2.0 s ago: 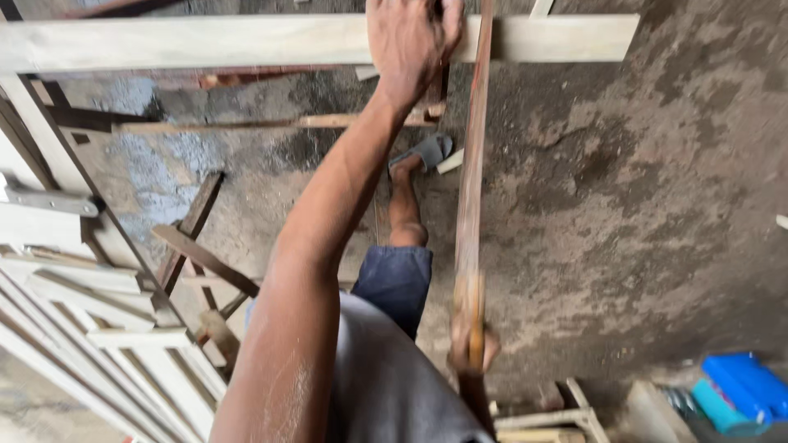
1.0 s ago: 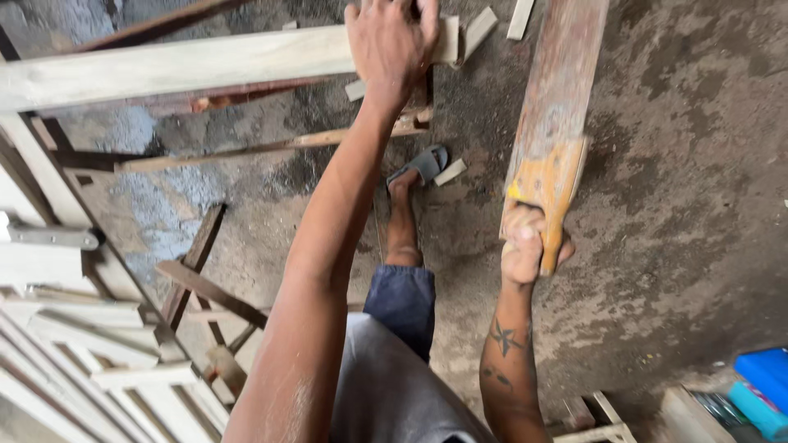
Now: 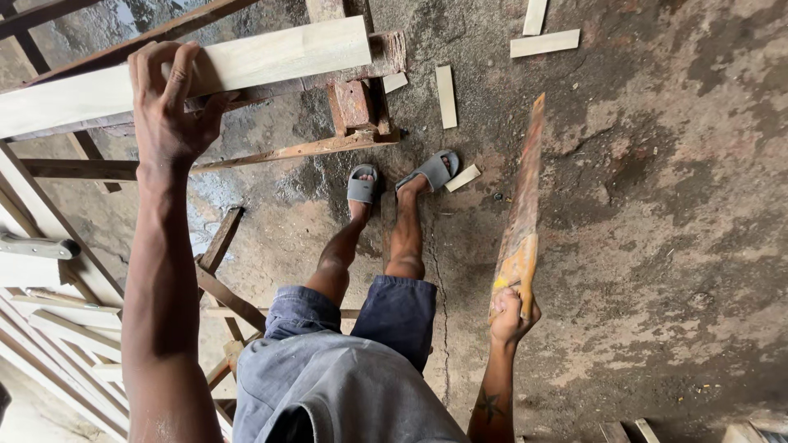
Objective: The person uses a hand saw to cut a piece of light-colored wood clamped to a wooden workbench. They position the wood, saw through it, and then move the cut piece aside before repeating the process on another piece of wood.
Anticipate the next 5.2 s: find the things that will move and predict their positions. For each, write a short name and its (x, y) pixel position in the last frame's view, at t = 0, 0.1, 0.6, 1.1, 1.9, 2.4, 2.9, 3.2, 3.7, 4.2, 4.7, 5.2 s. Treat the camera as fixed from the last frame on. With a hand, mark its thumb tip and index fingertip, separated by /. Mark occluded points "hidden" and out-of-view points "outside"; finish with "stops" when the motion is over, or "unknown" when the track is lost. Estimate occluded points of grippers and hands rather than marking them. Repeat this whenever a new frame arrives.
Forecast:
hand saw with orange wooden handle: (522, 215) (527, 210) (513, 207) (509, 199) (235, 192) outside outside outside stops
long pale wooden plank: (185, 76) (185, 78) (186, 90) (218, 89) (239, 75) stops
short pale wooden template slat: (76, 336) (76, 336) (76, 336) (76, 336) (76, 336) (76, 336) (76, 336) (95, 338) (120, 329) (73, 381) (45, 406) (292, 134)
wooden pencil: (59, 298) (59, 298) (59, 298) (59, 298) (59, 298) (59, 298) (59, 298) (59, 298) (59, 298) (99, 283) (81, 316) (403, 162)
left hand: (220, 102)/(192, 49) (219, 100)/(190, 50) (245, 104)/(211, 59) (300, 95)/(268, 48) (293, 226)/(296, 214) (153, 279)/(151, 272) (93, 307)/(85, 306) (115, 318)/(88, 340) (144, 320)/(132, 331) (94, 367)/(94, 376) (64, 392)/(56, 399) (308, 167)/(282, 116)
right hand: (511, 292)/(507, 296) (516, 291)/(513, 294) (509, 283)/(505, 283) (514, 279)/(511, 285) (344, 319)/(382, 302) (126, 163)/(140, 112) (112, 134)/(87, 127) (105, 228)/(87, 216) (85, 232)/(64, 222) (124, 286)/(133, 277) (102, 314)/(106, 308) (406, 162)/(404, 158)

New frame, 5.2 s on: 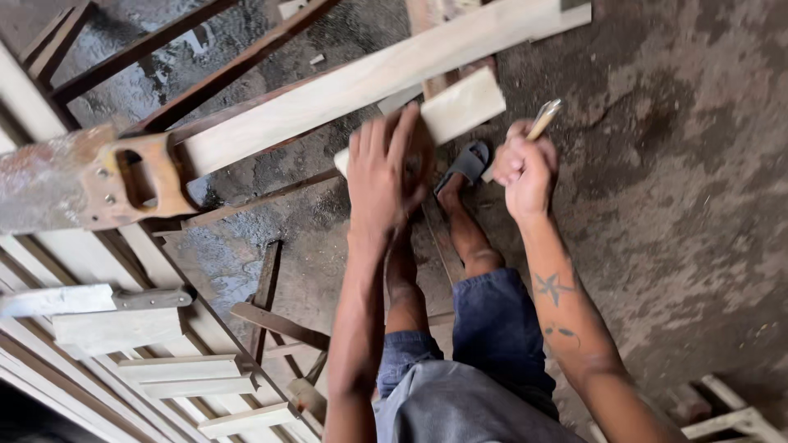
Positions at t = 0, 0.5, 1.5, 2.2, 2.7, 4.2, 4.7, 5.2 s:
long pale wooden plank: (363, 84) (363, 84) (330, 87) (345, 93) (367, 79) (379, 63) (375, 67) (392, 50)
short pale wooden template slat: (425, 123) (457, 41) (456, 34) (462, 40) (490, 23) (499, 15) (500, 22) (500, 11)
wooden pencil: (527, 135) (527, 60) (486, 72) (546, 47) hidden hidden (409, 35) (335, 162)
left hand: (426, 161)/(409, 107) (431, 82)/(433, 23) (445, 73)/(437, 15) (468, 65)/(445, 11) (500, 52)/outside (521, 44)/outside (513, 22)/outside (523, 20)/outside
right hand: (518, 139)/(513, 136) (495, 55)/(509, 31) (486, 60)/(477, 70) (534, 35)/(520, 63) outside (416, 22)/(413, 5) (408, 76)/(407, 64) (431, 2)/outside

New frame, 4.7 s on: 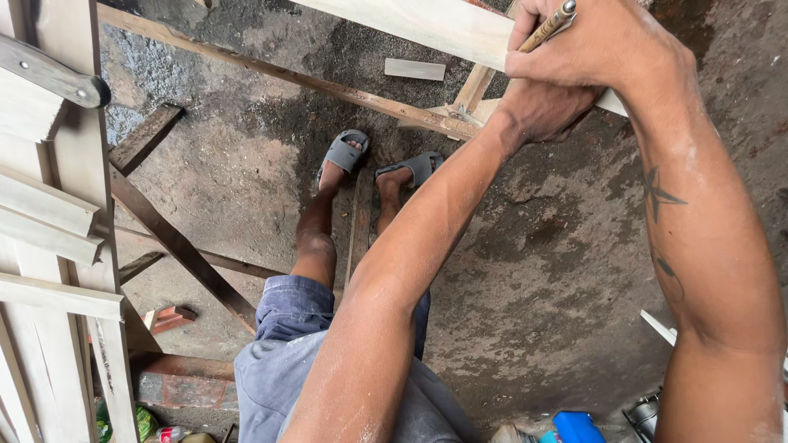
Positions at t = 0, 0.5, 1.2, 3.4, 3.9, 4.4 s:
long pale wooden plank: (443, 25) (468, 24) (442, 20) stops
short pale wooden template slat: (585, 84) (595, 76) outside outside stops
wooden pencil: (544, 30) (373, 93) (61, 211) outside stops
left hand: (588, 92)/(607, 63) (596, 97)/(621, 57) (12, 184)/outside outside (5, 144)/(15, 126) (9, 151)/(24, 135)
right hand: (514, 63)/(522, 52) (624, 24)/(635, 2) (169, 193)/(162, 176) unknown

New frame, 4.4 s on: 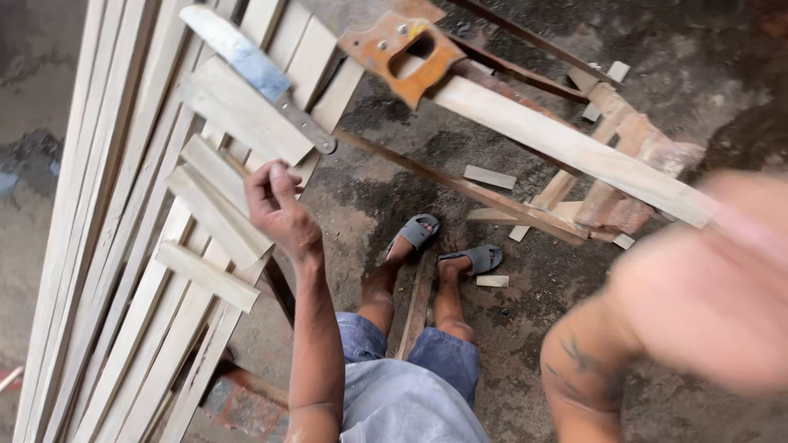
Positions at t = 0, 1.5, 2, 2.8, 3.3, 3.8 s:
hand saw with orange wooden handle: (369, 25) (359, 23) (518, 37) (724, 335) (657, 258) (638, 259)
long pale wooden plank: (560, 145) (560, 145) (560, 145) (621, 172) (608, 173) (603, 172)
left hand: (277, 171)/(283, 165) (300, 218)/(308, 214) (467, 214)/(475, 181) (601, 185)/(614, 152) (628, 157)/(608, 152) (639, 142)/(616, 142)
right hand: (766, 278)/(728, 259) (383, 82)/(402, 63) (590, 238)/(572, 217) (631, 427)/(619, 424) (605, 348)/(588, 345) (599, 352)/(582, 343)

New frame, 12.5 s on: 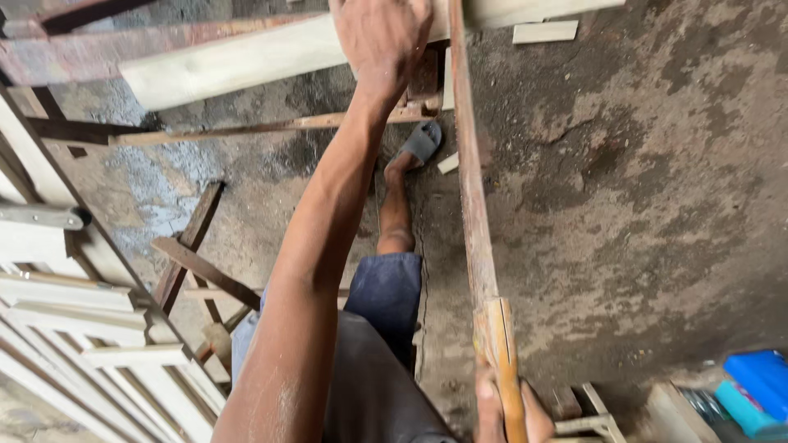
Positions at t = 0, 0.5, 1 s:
hand saw with orange wooden handle: (475, 209) (475, 177) (463, 161)
left hand: outside/(403, 9) outside outside
right hand: (482, 351)/(496, 338) (480, 313)/(485, 329) (457, 282)/(469, 274)

